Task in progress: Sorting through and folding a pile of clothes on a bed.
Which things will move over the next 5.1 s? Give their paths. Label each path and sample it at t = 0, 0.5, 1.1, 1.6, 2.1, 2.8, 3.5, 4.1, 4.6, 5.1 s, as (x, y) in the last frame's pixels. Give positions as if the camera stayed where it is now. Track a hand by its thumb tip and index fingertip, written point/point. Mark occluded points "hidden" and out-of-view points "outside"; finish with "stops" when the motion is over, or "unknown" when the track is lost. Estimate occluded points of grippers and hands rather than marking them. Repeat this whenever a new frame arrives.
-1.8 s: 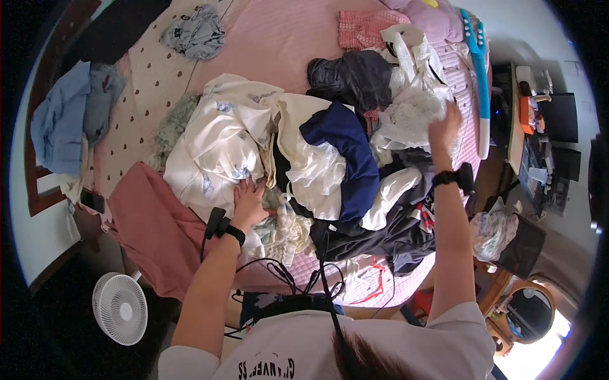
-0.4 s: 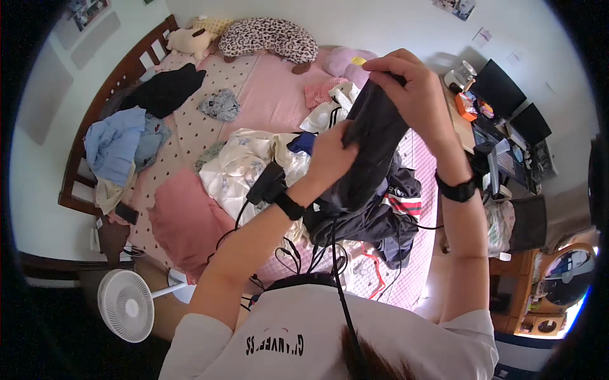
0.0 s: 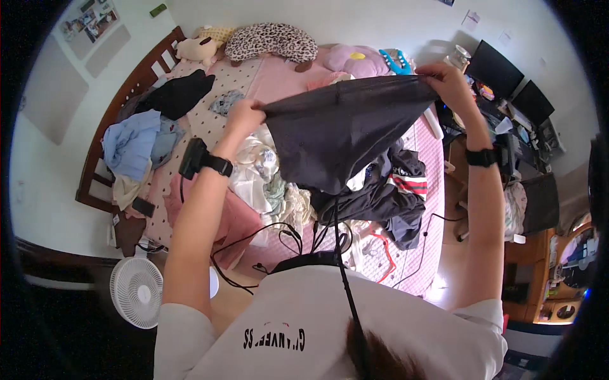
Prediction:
dark gray garment: (338, 128) (360, 120) (341, 142) (346, 118) (371, 145) (392, 207) stops
navy blue and white garment: (345, 173) (345, 173) (345, 173) (345, 173) (345, 173) (345, 173) (345, 173) (381, 151) (388, 134) (388, 134)
left hand: (261, 115)/(264, 108) (283, 83)/(284, 80) (361, 95)/(366, 89) (240, 82)/(250, 75) (307, 141)/(312, 135) (264, 218)/(265, 218) (239, 222)/(241, 222) (252, 208)/(254, 208) (245, 212)/(246, 210) (250, 212)/(251, 211)
right hand: (427, 79)/(420, 71) (457, 92)/(455, 87) (363, 134)/(368, 109) (446, 100)/(437, 89) (437, 157)/(430, 144) (391, 265)/(392, 260) (326, 175)/(339, 157) (406, 176)/(411, 177) (338, 151)/(342, 148) (330, 149)/(335, 147)

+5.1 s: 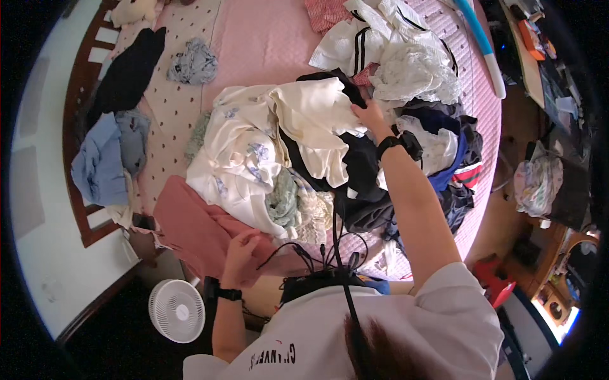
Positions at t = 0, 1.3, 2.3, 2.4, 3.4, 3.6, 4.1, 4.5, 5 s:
white top with black stripes: (376, 33) (376, 33) (376, 33) (391, 39) (404, 83) (406, 96) stops
cream satin garment: (319, 122) (282, 109) stops
left hand: (257, 240)/(258, 234) (269, 236)/(270, 230) (269, 241)/(271, 237) (269, 242)/(271, 239) (279, 357)/(284, 338) outside unknown
right hand: (353, 105)/(359, 98) (405, 82)/(423, 60) (388, 72)/(405, 64) (389, 72)/(402, 66) (473, 187)/(487, 153) (462, 212)/(468, 186) (436, 259)/(436, 247) (422, 270)/(421, 260) (426, 276)/(427, 266)

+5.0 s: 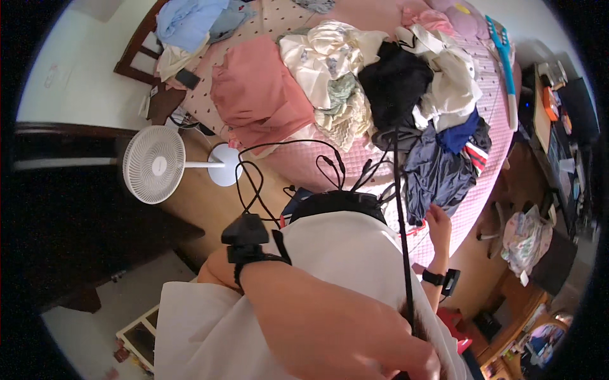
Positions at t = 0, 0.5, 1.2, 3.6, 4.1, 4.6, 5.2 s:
left hand: outside (237, 271)/(233, 239) (202, 216)/(209, 189) unknown
right hand: (430, 213)/(432, 206) (413, 233)/(414, 228) (397, 235)/(397, 232) (390, 258)/(390, 255) (392, 256)/(393, 253) (398, 248)/(396, 246) (410, 231)/(410, 229)

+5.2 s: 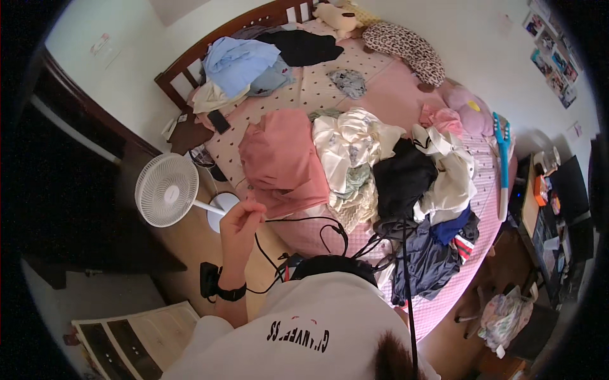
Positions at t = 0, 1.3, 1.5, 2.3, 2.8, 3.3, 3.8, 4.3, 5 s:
black garment with white label: (303, 47) (303, 47) (303, 47) (303, 47) (303, 47) (303, 47) (303, 47) (299, 49) (286, 78)
left hand: (259, 213)/(262, 210) (238, 224)/(241, 219) (242, 225)/(246, 219) (217, 250)/(219, 243) (196, 117)/(199, 108) (247, 50)/(246, 49) (266, 46)/(260, 39) (285, 54)/(283, 51) (286, 79)/(290, 76)
right hand: (392, 309)/(392, 307) (394, 303)/(393, 300) (392, 305)/(392, 301) (393, 302)/(392, 299) (410, 253)/(408, 253) (280, 148)/(291, 125) (261, 160)/(264, 148) (263, 163)/(266, 153) (304, 143)/(313, 139)

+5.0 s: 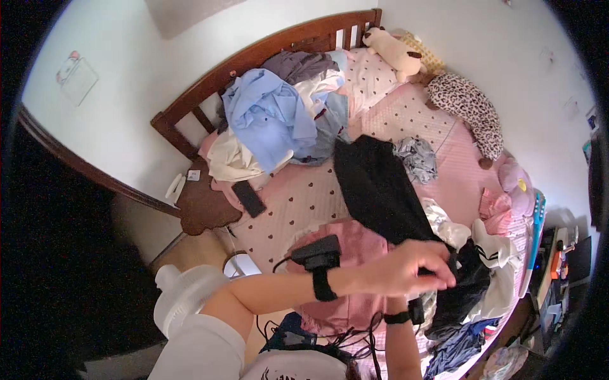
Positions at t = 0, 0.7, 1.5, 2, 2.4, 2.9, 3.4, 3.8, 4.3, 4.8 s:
black garment with white label: (385, 195) (503, 309) (471, 322) (480, 324) (464, 307) (481, 283) (513, 298) (489, 318) (496, 326) (497, 326)
left hand: (442, 287)/(448, 282) outside/(503, 364) (458, 379)/(485, 366) outside/(509, 376) unknown
right hand: (382, 266)/(388, 255) (517, 348)/(533, 337) unknown

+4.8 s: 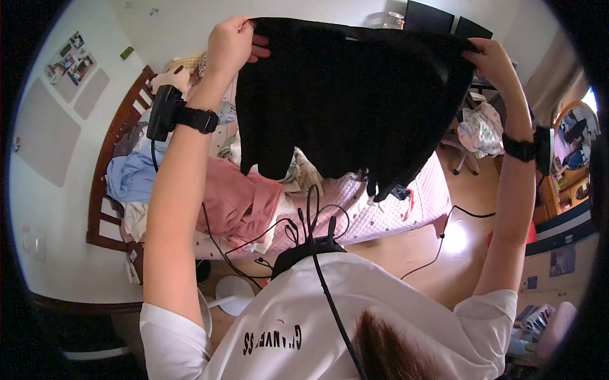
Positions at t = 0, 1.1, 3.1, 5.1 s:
black garment with white label: (352, 104) (347, 98) (440, 121) (406, 162)
left hand: (257, 24)/(262, 24) (302, 1)/outside (457, 51)/(459, 50) (404, 173)/(406, 173)
right hand: (466, 56)/(463, 53) (360, 31)/(355, 35) (473, 78)/(461, 76) (409, 183)/(405, 177)

